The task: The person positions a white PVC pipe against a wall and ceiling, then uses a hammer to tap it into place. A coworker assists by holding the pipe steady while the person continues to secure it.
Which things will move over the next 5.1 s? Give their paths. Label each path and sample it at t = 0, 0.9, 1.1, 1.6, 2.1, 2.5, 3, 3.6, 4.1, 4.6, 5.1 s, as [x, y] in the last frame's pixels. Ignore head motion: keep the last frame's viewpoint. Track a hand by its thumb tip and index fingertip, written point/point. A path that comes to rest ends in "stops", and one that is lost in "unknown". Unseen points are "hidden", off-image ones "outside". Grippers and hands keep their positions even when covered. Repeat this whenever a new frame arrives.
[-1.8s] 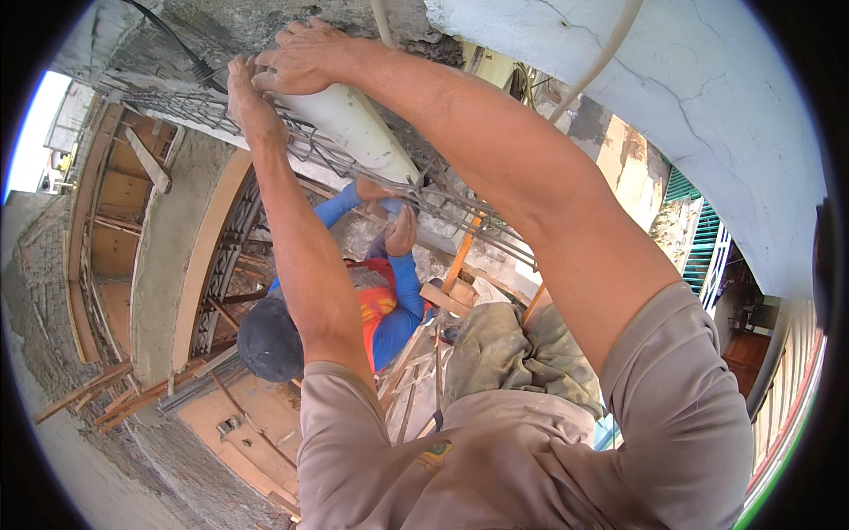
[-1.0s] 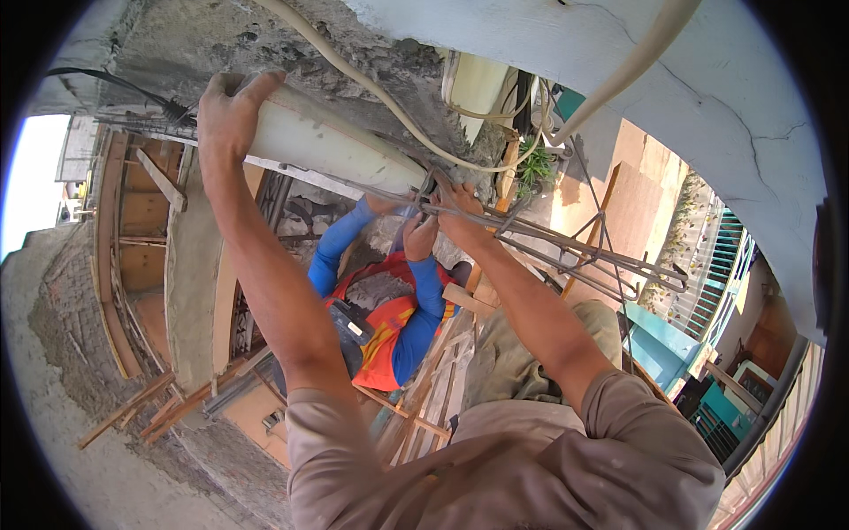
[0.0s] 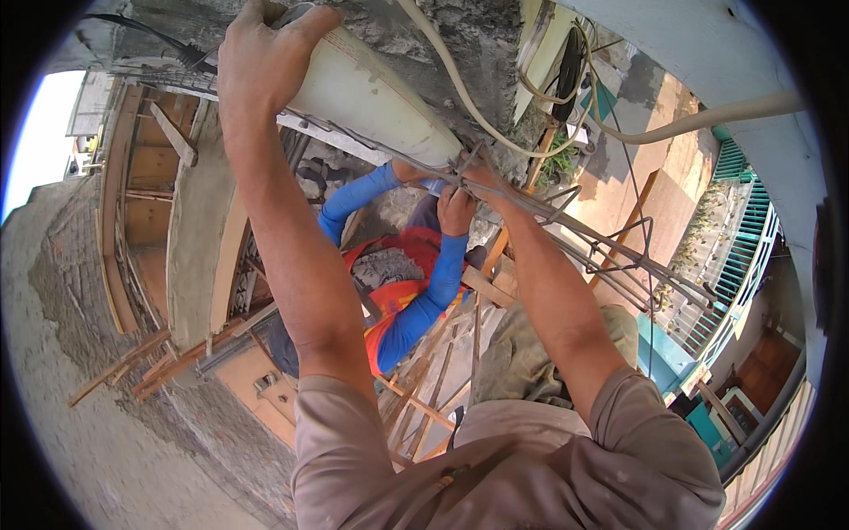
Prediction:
white PVC pipe: [365, 95] [422, 73] [424, 69] [346, 102] [390, 113] [389, 113] [390, 117] [396, 98] [391, 96] [387, 95] [398, 105]
left hand: [329, 15]/[284, 15] outside outside [394, 25]/[365, 14] [345, 16]/[323, 13] [346, 15]/[323, 11] outside [375, 9]/outside [355, 11]/[292, 3] [362, 14]/[292, 3] [373, 12]/[308, 4]
right hand: [453, 174]/[446, 161] [472, 155]/[470, 151] [475, 148]/[475, 154] [471, 149]/[470, 146] [468, 147]/[462, 150] [473, 144]/[472, 147] [502, 208]/[505, 181] [593, 325]/[601, 293] [569, 303]/[569, 278] [538, 274]/[539, 253] unknown

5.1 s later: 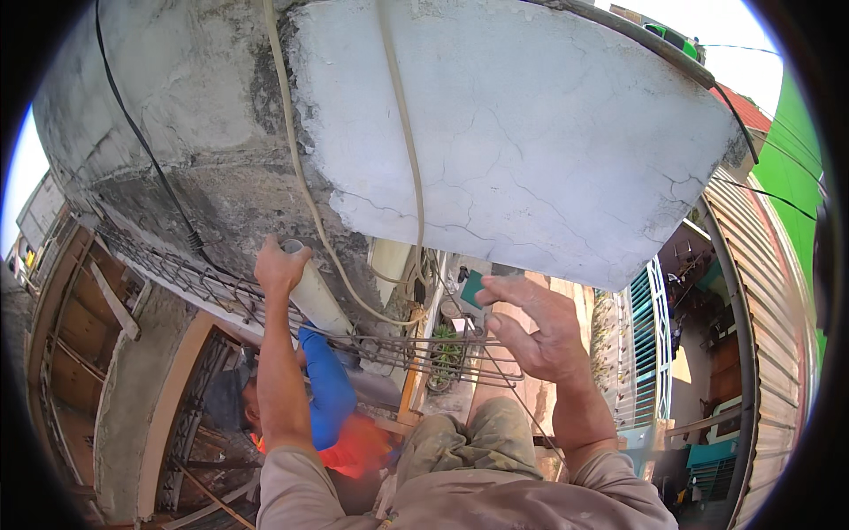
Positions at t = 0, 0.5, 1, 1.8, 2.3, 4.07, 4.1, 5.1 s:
white PVC pipe: [316, 294] [314, 294] [314, 296] [312, 305] [309, 302] [315, 306] [315, 307] [315, 320]
claw hammer with wooden handle: hidden hidden hidden [409, 278] [351, 253] [333, 266] [332, 264] [323, 200]
left hand: [307, 251]/[279, 241] [315, 248]/[284, 229] [313, 249]/[285, 229] [311, 256]/[282, 240] [308, 268]/[268, 237] [315, 284]/[266, 245] [315, 283]/[265, 245] [327, 259]/[288, 238]

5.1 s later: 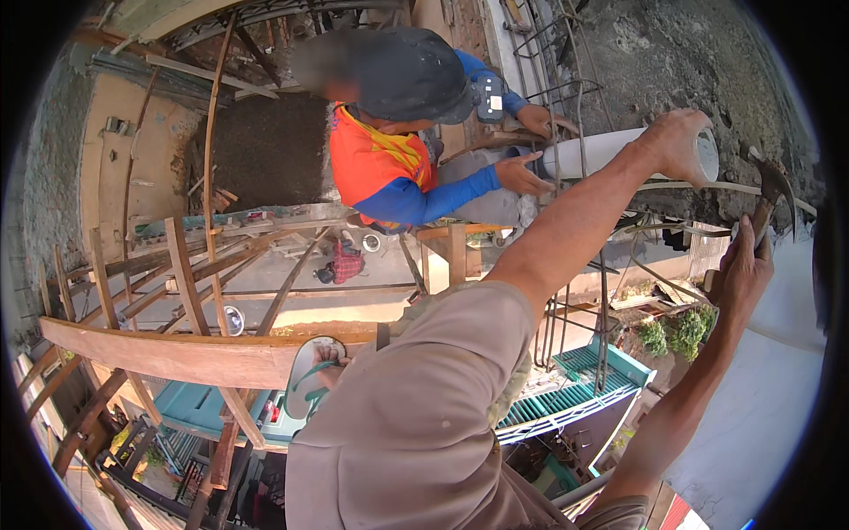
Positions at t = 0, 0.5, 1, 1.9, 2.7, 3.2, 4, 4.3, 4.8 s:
white PVC pipe: [610, 152] [611, 156] [645, 171] [549, 152] [644, 213] [661, 197] [666, 183] [677, 185] [732, 173]
claw hammer with wooden handle: [765, 209] [734, 154] [723, 149] [709, 116] hidden hidden [731, 182] hidden hidden
left hand: [699, 187]/[704, 127] [705, 191]/[706, 135] [691, 184]/[690, 105] [533, 182]/[535, 141] [527, 193]/[541, 168] [533, 190]/[554, 171] [538, 189]/[552, 158] [544, 185]/[566, 159] [539, 158]/[564, 152]
right hand: [742, 217]/[749, 208] [725, 148]/[715, 151] [716, 143]/[709, 145] [690, 141]/[679, 132] [696, 167]/[687, 164] [712, 165]/[704, 162] [726, 167]/[719, 169] [734, 159]/[724, 153] [767, 141]/[753, 141]

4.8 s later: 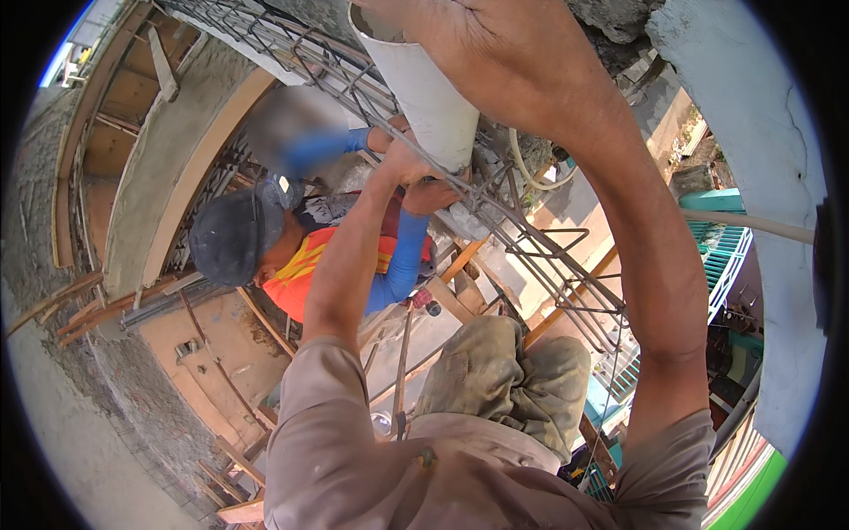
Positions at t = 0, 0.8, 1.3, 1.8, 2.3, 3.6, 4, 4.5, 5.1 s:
white PVC pipe: [431, 95] [467, 105] [412, 104] [428, 87] [437, 63] stops
claw hammer with wooden handle: hidden outside outside outside outside outside hidden [670, 84] [536, 360]
left hand: [437, 171]/[451, 142] [450, 153]/[442, 121] [425, 153]/[349, 120] [492, 77]/[400, 22] [486, 67]/[395, 14] [481, 67]/[391, 18] [480, 68]/[388, 18] [482, 68]/[391, 20] [462, 71]/[398, 18]
right hand: outside outside [362, 7]/outside outside [651, 31]/outside [712, 65]/outside unknown

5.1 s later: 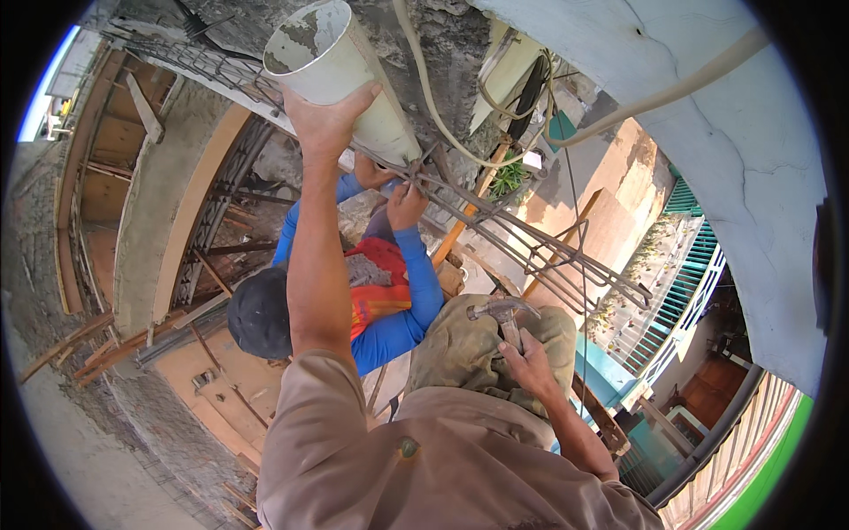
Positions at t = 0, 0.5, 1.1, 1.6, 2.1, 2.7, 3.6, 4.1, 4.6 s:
claw hammer with wooden handle: [509, 329] [515, 331] [546, 327] [597, 237] [574, 219] [566, 233] [544, 290] [543, 380] [517, 413]
right hand: [501, 344]/[512, 351] [500, 334]/[511, 320] [548, 300]/[565, 273] [647, 211]/[640, 223] [608, 229]/[615, 238] [610, 239]/[612, 249] [584, 294]/[590, 284] [569, 372]/[575, 339] [543, 394]/[531, 374]

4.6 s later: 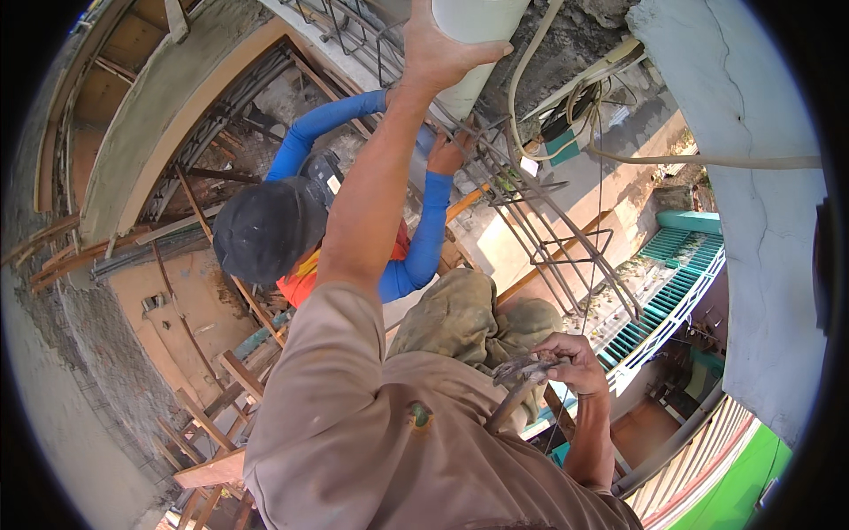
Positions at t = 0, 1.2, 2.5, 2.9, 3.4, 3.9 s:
white PVC pipe: [472, 45] [469, 69] [470, 77] [468, 84] [474, 56] [462, 56]
claw hammer with wooden handle: [517, 391] [539, 11] [434, 33] [455, 23] [484, 12] hidden
left hand: [507, 45]/outside [508, 55]/[456, 2] [512, 65]/[477, 17] [501, 69]/[479, 23] [501, 86]/[458, 37] [498, 81]/[442, 34]
right hand: [547, 376]/[536, 355] [528, 23]/outside [484, 13]/outside [472, 3]/outside [479, 3]/outside outside

